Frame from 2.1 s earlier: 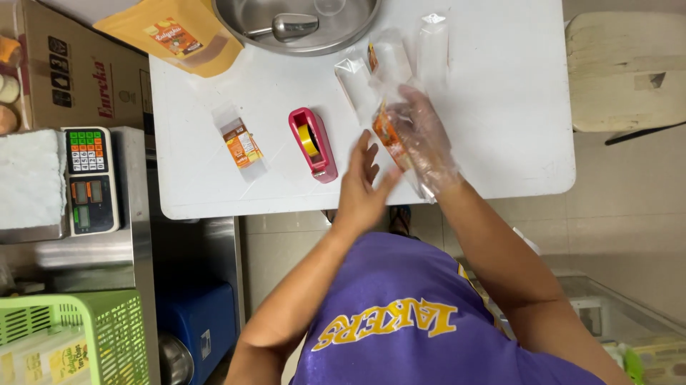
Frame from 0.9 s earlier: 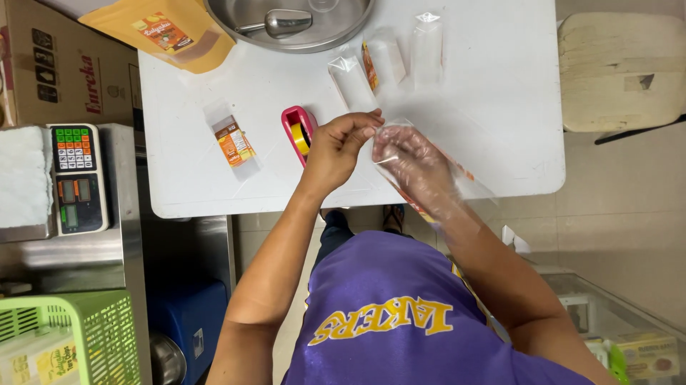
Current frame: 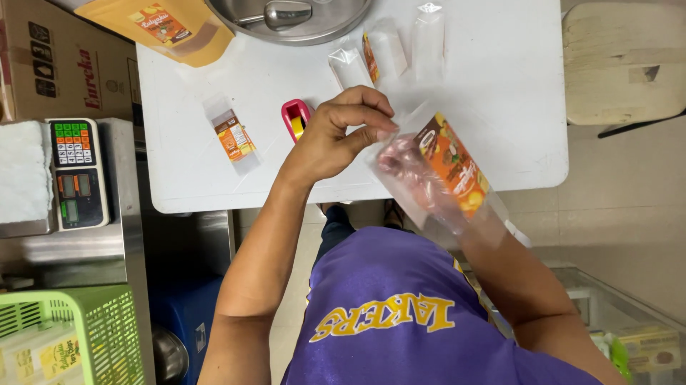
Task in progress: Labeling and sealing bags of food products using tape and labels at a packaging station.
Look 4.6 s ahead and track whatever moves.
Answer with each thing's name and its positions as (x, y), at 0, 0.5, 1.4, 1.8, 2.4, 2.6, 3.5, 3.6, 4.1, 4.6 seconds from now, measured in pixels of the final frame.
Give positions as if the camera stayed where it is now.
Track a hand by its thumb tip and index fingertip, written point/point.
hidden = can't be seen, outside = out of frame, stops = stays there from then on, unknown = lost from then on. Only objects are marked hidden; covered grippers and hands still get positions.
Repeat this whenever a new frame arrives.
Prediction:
clear plastic bag with orange labels: (439, 176) (441, 184) (432, 181) (436, 191) (441, 195) (438, 195) (438, 203) (442, 205) (474, 216) (479, 218)
left hand: (387, 130)/(395, 125) (394, 131)/(400, 126) (316, 142)/(319, 126) (310, 160)/(312, 161) (320, 176)/(320, 174) (322, 173)/(319, 173) (322, 182)/(321, 181) (318, 190)/(319, 189) (377, 185)/(374, 193) (401, 196)/(389, 202)
right hand: (410, 153)/(402, 143) (388, 160)/(390, 153) (387, 159)/(378, 151) (400, 166)/(391, 165) (407, 172)/(399, 174) (407, 173)/(399, 175) (393, 186)/(388, 181) (393, 191)/(385, 183) (454, 213)/(440, 189) (483, 217)/(479, 199)

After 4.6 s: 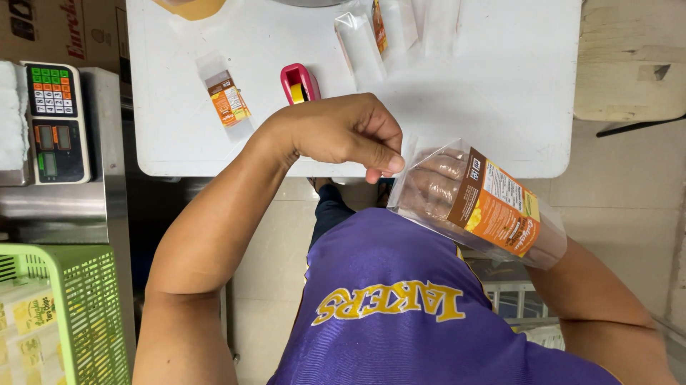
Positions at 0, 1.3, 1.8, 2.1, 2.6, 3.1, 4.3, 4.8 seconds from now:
clear plastic bag with orange labels: (479, 203) (463, 172) (441, 157) (388, 124) (519, 20) (490, 19) stops
clear plastic bag with orange labels: (226, 98) (226, 98) (226, 98) (226, 98) (226, 98) (226, 98) (276, 111) (332, 65)
left hand: (402, 173)/(389, 179) (418, 129)/(413, 126) (414, 121)/(413, 80) (361, 92)/(364, 95) (267, 118)/(266, 115) (236, 137)/(218, 139) (181, 81)/(191, 76) (327, 110)/(328, 109)
right hand: (480, 205)/(479, 185) (431, 156)/(417, 137) (393, 125)/(388, 121) (440, 140)/(416, 138) (524, 30)/(527, 37) (418, 159)/(422, 156) (226, 83)/(227, 87) (344, 106)/(355, 90)

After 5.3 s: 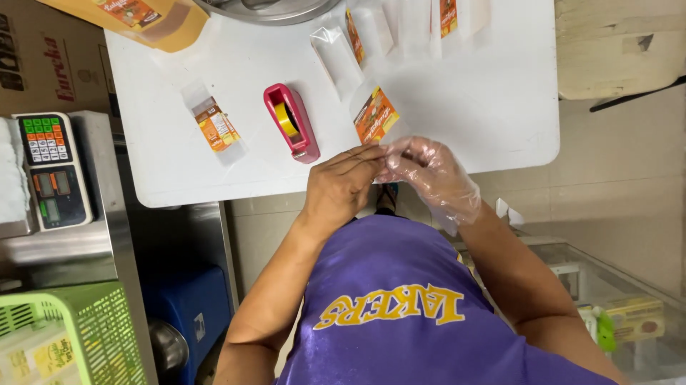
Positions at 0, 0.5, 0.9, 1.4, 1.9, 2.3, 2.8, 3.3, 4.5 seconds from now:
clear plastic bag with orange labels: (376, 120) (373, 146) (366, 147) (313, 138) (291, 138) (333, 131) (353, 142) (364, 159) (369, 180)
left hand: (383, 167)/(385, 171) (346, 183)/(346, 180) (325, 188)/(320, 171) (247, 169)/(251, 175) (277, 205)/(280, 194) (301, 216)/(303, 204) (287, 194)/(251, 142) (295, 158)/(284, 121) (270, 145)/(275, 148)
right hand: (386, 161)/(384, 156) (359, 174)/(354, 177) (305, 189)/(308, 189) (323, 172)/(317, 182) (283, 157)/(284, 141) (284, 101)/(277, 103) (294, 111)/(284, 91) (286, 154)/(287, 140) (309, 161)/(304, 152)

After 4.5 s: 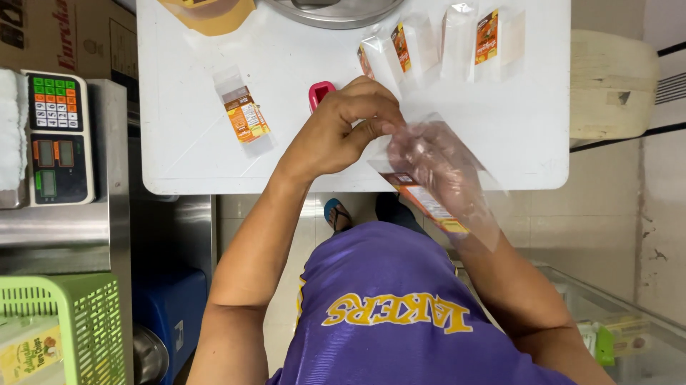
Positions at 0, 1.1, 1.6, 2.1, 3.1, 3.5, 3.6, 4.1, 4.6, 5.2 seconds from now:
clear plastic bag with orange labels: (439, 180) (443, 182) (446, 186) (457, 195) (461, 209) (493, 204) (514, 201) (561, 200) (575, 186) (485, 187)
left hand: (398, 125)/(405, 128) (378, 141)/(398, 131) (335, 152)/(332, 146) (340, 157)/(341, 152) (342, 167)/(342, 166) (343, 176)/(341, 176) (364, 167)/(363, 164) (526, 167)/(507, 182) (565, 156)/(534, 170) (489, 147)/(483, 116)
right hand: (407, 151)/(401, 142) (386, 162)/(387, 144) (394, 162)/(397, 159) (401, 171)/(403, 167) (407, 180)/(408, 175) (432, 185)/(431, 179) (455, 178)/(455, 180) (521, 176)/(512, 164) (542, 171)/(516, 161) (464, 175)/(459, 168)

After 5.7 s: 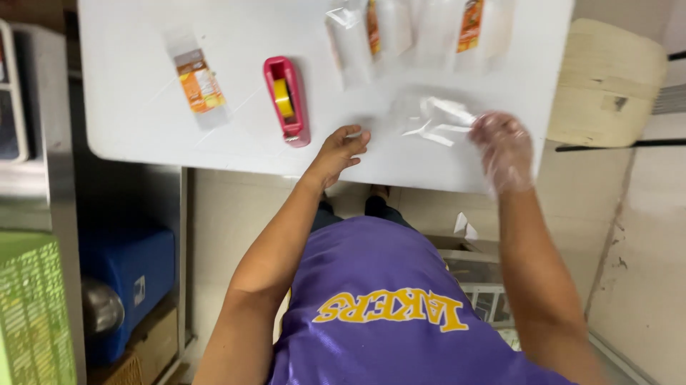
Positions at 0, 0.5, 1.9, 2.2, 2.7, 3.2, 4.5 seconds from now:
clear plastic bag with orange labels: (437, 120) (448, 86) stops
clear plastic bag with orange labels: (198, 81) (198, 81) (350, 152) (351, 100) (405, 111) (393, 72) (434, 139)
left hand: (367, 135)/(357, 130) (217, 124)/(207, 127) (296, 168)/(303, 167) (370, 163)/(358, 167) (419, 169)/(401, 132) (364, 119)/(361, 131) (452, 169)/(412, 128)
right hand: (486, 117)/(491, 121) (422, 182)/(426, 174) (347, 142)/(350, 130) (372, 155)/(371, 140) (403, 156)/(408, 146) (427, 115)/(426, 125) (392, 99)/(416, 92)

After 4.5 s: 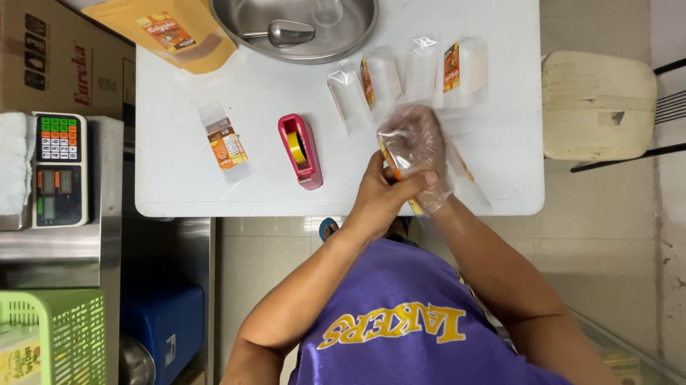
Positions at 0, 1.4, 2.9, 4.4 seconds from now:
clear plastic bag with orange labels: (431, 163) (452, 191) (463, 189) (448, 217)
left hand: (439, 177)/(405, 152) (396, 141)/(401, 142) (404, 132)/(415, 129) (308, 172)/(309, 171)
right hand: (383, 129)/(401, 120) (421, 164)/(417, 150) (421, 170)/(421, 164) (395, 193)/(391, 193)

